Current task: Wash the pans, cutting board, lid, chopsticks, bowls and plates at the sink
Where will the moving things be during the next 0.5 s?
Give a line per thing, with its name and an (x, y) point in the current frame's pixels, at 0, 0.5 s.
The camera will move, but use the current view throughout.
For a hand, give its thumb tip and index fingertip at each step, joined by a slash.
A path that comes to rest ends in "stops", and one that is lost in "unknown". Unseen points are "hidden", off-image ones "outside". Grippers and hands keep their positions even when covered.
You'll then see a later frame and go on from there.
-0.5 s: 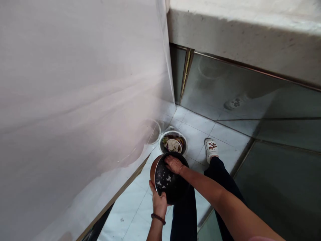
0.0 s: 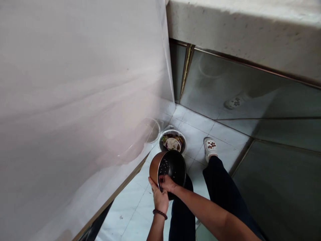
left hand: (165, 188)/(149, 180) (159, 189)/(145, 186)
right hand: (157, 185)/(157, 184) (167, 156)/(167, 157)

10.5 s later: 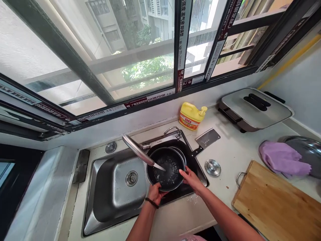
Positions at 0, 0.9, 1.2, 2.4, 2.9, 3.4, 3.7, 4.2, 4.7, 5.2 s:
black pot with copper-colored exterior: (166, 169) (167, 174) (167, 173) (166, 177) (156, 191) (147, 209) (146, 218) (148, 215) (148, 218) (149, 219)
purple dishcloth: (283, 159) (283, 159) (283, 159) (283, 159) (237, 170) (192, 180) (166, 186) (152, 195) (162, 180) (156, 182)
left hand: (161, 187)/(159, 178) (162, 191)/(159, 182) (163, 191)/(159, 183) (161, 193)/(160, 189) (151, 218)/(148, 209) outside/(140, 236) outside/(139, 240) outside/(125, 226) stops
right hand: (180, 170)/(180, 166) (160, 150)/(157, 149) (157, 152)/(154, 152) (187, 146)/(185, 145) unknown

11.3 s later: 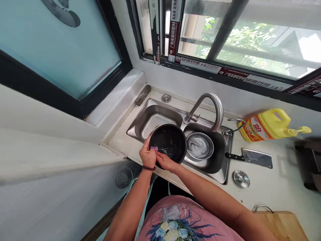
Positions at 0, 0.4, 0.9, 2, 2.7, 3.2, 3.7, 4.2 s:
black pot with copper-colored exterior: (168, 145) (163, 136) (154, 135) (166, 136) (166, 138) (166, 137) (164, 135) (153, 119)
purple dishcloth: (154, 150) (166, 144) (158, 146) (164, 146) (157, 132) (163, 143) (160, 140) (166, 128)
left hand: (152, 150)/(150, 136) (149, 136)/(149, 124) (143, 132)/(142, 124) (156, 135)/(159, 122) (153, 137)/(152, 126) (154, 138)/(154, 126) (152, 137)/(153, 124) (147, 129)/(156, 123)
right hand: (154, 156)/(151, 161) (162, 150)/(164, 152) (161, 152)/(159, 152) (165, 157)/(163, 155) (153, 139)/(152, 138) (161, 148)/(162, 148) (159, 141)/(161, 143) (167, 126)/(166, 127)

